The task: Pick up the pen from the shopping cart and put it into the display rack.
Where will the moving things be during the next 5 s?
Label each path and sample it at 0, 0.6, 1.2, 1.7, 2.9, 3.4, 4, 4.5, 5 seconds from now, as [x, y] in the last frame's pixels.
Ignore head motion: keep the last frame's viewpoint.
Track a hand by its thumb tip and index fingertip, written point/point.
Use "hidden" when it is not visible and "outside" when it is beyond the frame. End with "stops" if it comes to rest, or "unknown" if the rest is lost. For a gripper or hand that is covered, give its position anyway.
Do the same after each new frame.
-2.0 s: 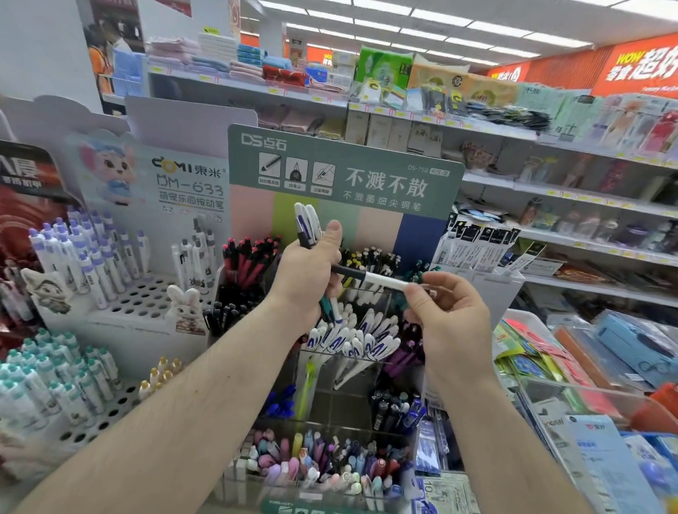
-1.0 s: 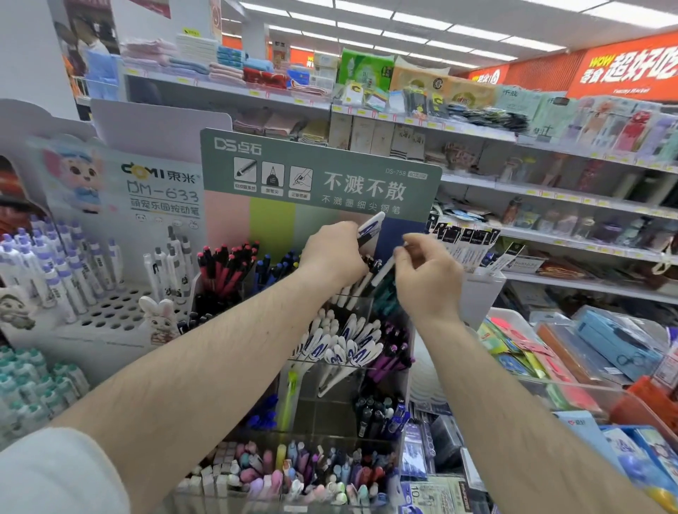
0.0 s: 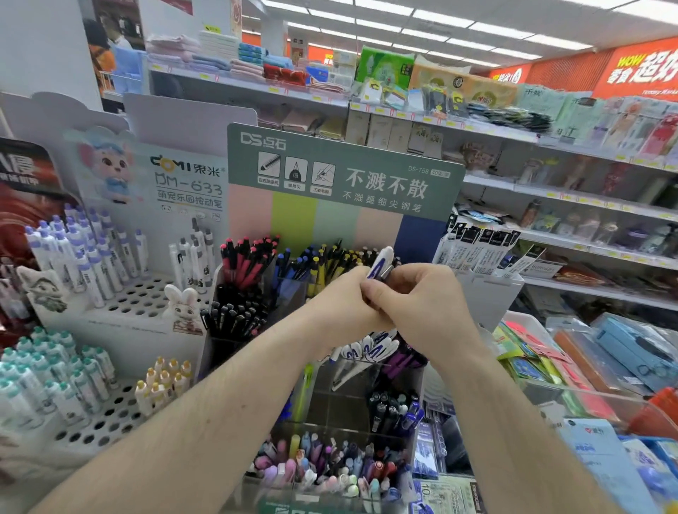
teal pen with black grip: [350, 322] [358, 343] [416, 291] [447, 273] hidden hidden hidden hidden hidden
white pen with blue clip: [382, 265] [305, 268] [329, 281] [365, 273] [371, 309] [419, 305] [374, 351] hidden hidden
white pen with blue clip: [376, 267] [294, 274] [319, 286] [359, 272] [350, 328] [298, 327] [307, 345] [352, 334] [381, 322]
left hand: [401, 323]/[405, 302] [338, 278]/[337, 293] [358, 292]/[359, 297] [376, 277]/[387, 281] [380, 310]/[395, 310] [320, 299]/[337, 309] [331, 334]/[338, 337] [359, 354]/[364, 355] [330, 347]/[335, 343]
right hand: [362, 281]/[367, 292] [335, 287]/[330, 298] [439, 281]/[446, 278] [480, 247]/[475, 254] [420, 267]/[417, 260] [466, 268]/[465, 266] [379, 314]/[373, 314] [374, 298]/[372, 295] [397, 298]/[394, 293]

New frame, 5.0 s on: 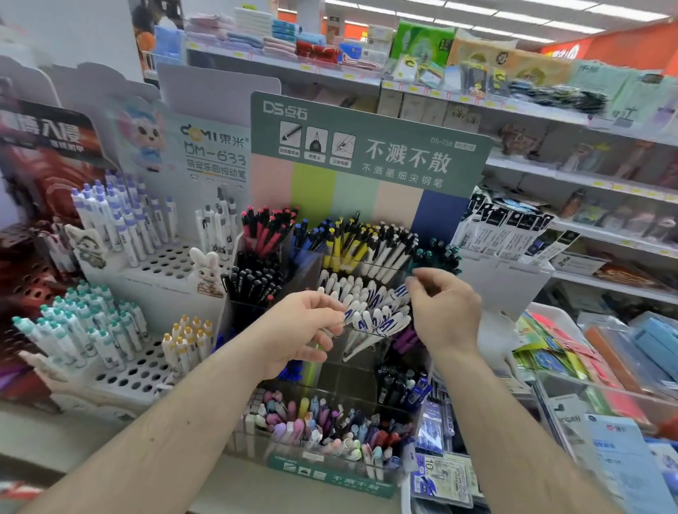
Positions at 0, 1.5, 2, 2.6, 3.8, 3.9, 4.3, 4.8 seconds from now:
left hand: [341, 316]/[346, 313] outside outside outside outside outside outside outside
right hand: [412, 274]/[410, 269] outside outside outside outside outside outside outside

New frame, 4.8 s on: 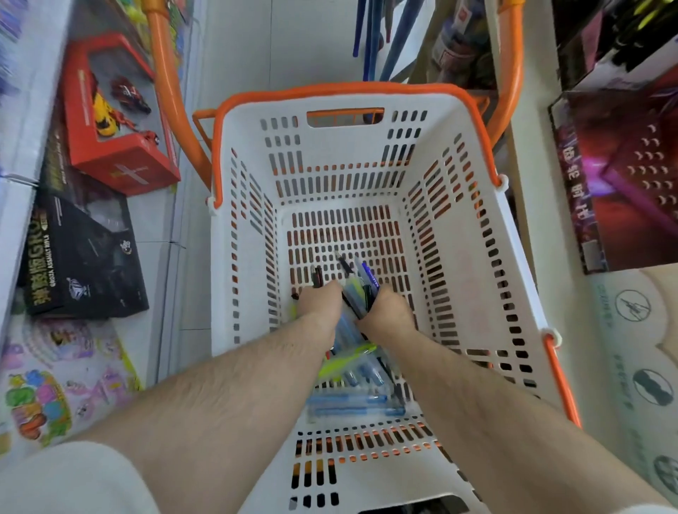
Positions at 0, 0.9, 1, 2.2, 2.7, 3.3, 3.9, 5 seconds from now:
bunch of assorted pens: [358, 291] [389, 270] [392, 268] [517, 307] outside outside outside outside
black pen: hidden [397, 345] [406, 348] outside outside hidden hidden hidden
blue ballpoint pen: hidden hidden hidden [622, 422] outside hidden hidden hidden
blue ballpoint pen: [370, 276] [403, 248] [407, 243] [600, 239] outside hidden hidden hidden
left hand: [333, 289]/[334, 293] [427, 273]/[453, 287] [425, 266]/[464, 282] [612, 304]/[625, 339] outside unknown
right hand: [359, 321]/[377, 301] [382, 317]/[404, 262] [391, 324]/[428, 237] [665, 453]/[646, 486] outside unknown

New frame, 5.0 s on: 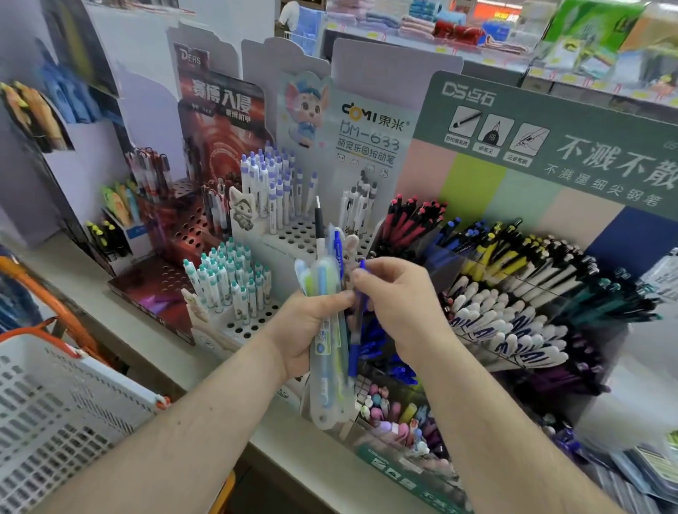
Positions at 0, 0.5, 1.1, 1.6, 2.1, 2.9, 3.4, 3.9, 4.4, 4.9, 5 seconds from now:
bunch of assorted pens: [328, 329] [321, 333] [325, 343] [342, 353] [345, 355] [328, 349] [333, 350] [349, 310] [458, 312] [494, 322] [496, 322]
blue ballpoint pen: [358, 318] [443, 323] hidden hidden hidden hidden hidden hidden hidden hidden hidden
blue ballpoint pen: [339, 260] [319, 258] [345, 274] [373, 287] [415, 305] hidden hidden hidden hidden hidden hidden
teal pen with black grip: hidden hidden [346, 364] [358, 369] [368, 372] [351, 364] [356, 367] [394, 313] [633, 295] [652, 291] [625, 291]
left hand: [361, 299]/[367, 296] [349, 300]/[344, 302] [359, 327]/[362, 313] [374, 347]/[380, 333] [370, 326]/[366, 313] [353, 319]/[348, 304] [361, 323]/[356, 306] [367, 268]/[373, 263] [494, 280]/[487, 280] [530, 291]/[523, 292] [529, 292]/[529, 294]
right hand: [355, 272]/[348, 272] [471, 308]/[468, 304] [392, 337]/[385, 336] [383, 279]/[382, 281] [437, 277]/[432, 273] [393, 342]/[392, 340] [385, 332]/[383, 339] [416, 333]/[412, 342] outside outside [649, 268]/[648, 267]

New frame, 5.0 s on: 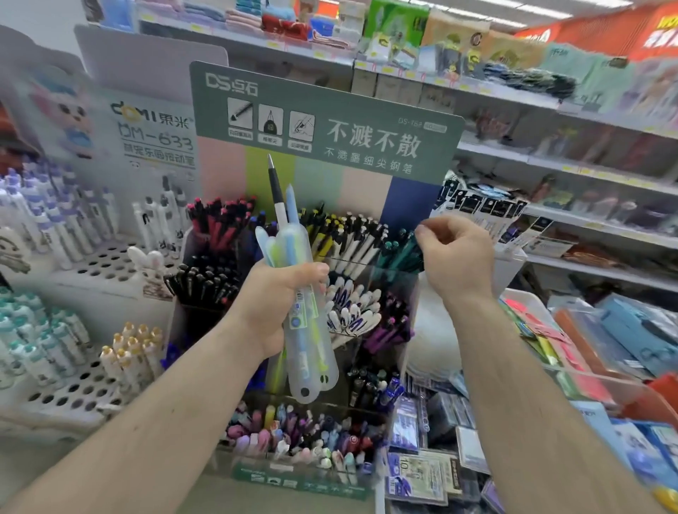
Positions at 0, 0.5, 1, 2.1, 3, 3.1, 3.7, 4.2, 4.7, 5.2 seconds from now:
bunch of assorted pens: [302, 307] [300, 324] [288, 358] [213, 316] [236, 304] [232, 306] [232, 331] [240, 340] [218, 333] [239, 333]
blue pen in clear case: hidden hidden hidden [224, 308] [351, 329] [349, 329] [310, 378] [300, 369] stops
yellow pen in clear case: hidden hidden hidden hidden [243, 321] [239, 324] [239, 343] [248, 351] [264, 333] [296, 292]
teal pen with black grip: hidden hidden hidden hidden hidden hidden hidden hidden [240, 342] [252, 355]
left hand: [328, 270]/[322, 273] [333, 290]/[324, 293] [330, 331]/[341, 297] [206, 251]/[249, 271] [254, 257]/[245, 261] [253, 262]/[240, 267] [257, 285]/[242, 291] [261, 293]/[254, 296] [238, 259]/[237, 278] [262, 275]/[255, 293]
right hand: [419, 226]/[416, 226] [419, 237]/[419, 235] [269, 297]/[307, 304] [249, 344]/[234, 364] [418, 269]/[409, 279] [400, 280]/[391, 289] [321, 333]/[331, 339] [314, 322]/[335, 347] [280, 369]/[272, 329] [357, 267]/[333, 276]

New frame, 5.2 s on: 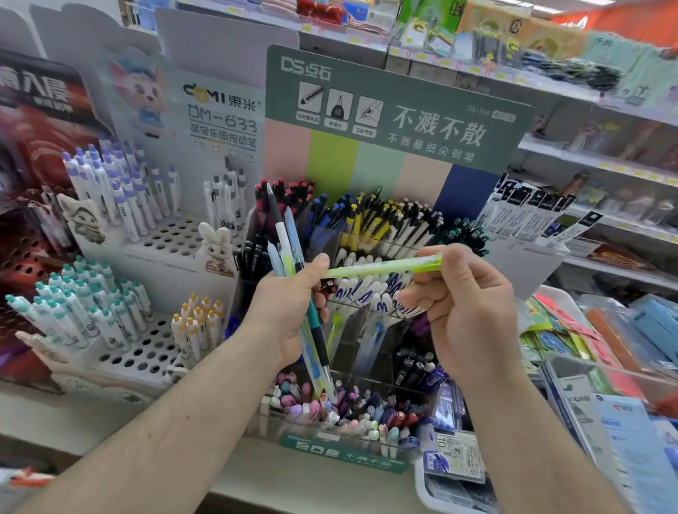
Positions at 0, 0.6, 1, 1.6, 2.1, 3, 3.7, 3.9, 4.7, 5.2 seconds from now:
bunch of assorted pens: [303, 307] [302, 313] [301, 321] [318, 334] [328, 337] [373, 310] [363, 318] [364, 321] [329, 346] [302, 347]
yellow pen in clear case: [383, 267] [387, 337] [370, 353] [360, 356] stops
teal pen with black grip: [316, 329] [317, 332] [318, 345] [322, 377] [372, 304] [490, 251] hidden hidden hidden hidden
blue pen in clear case: [295, 242] [296, 244] [299, 253] [337, 268] [354, 274] [383, 254] [375, 261] [380, 263] [371, 305] [339, 303]
left hand: [326, 255]/[318, 270] [326, 260]/[322, 271] [330, 269]/[321, 284] [347, 325]/[351, 304] [383, 321]/[371, 315] [412, 278]/[405, 273] [398, 279]/[391, 276] [400, 282]/[397, 283] [366, 301]/[381, 304] [335, 297]/[334, 298]
right hand: [446, 246]/[415, 255] [413, 285]/[412, 321] [366, 319]/[386, 343] [320, 304]/[334, 314] [396, 277]/[393, 289] [538, 249]/[545, 238] [465, 225]/[483, 195] [478, 228]/[488, 200] [377, 270]/[363, 282] [375, 295]/[357, 258]

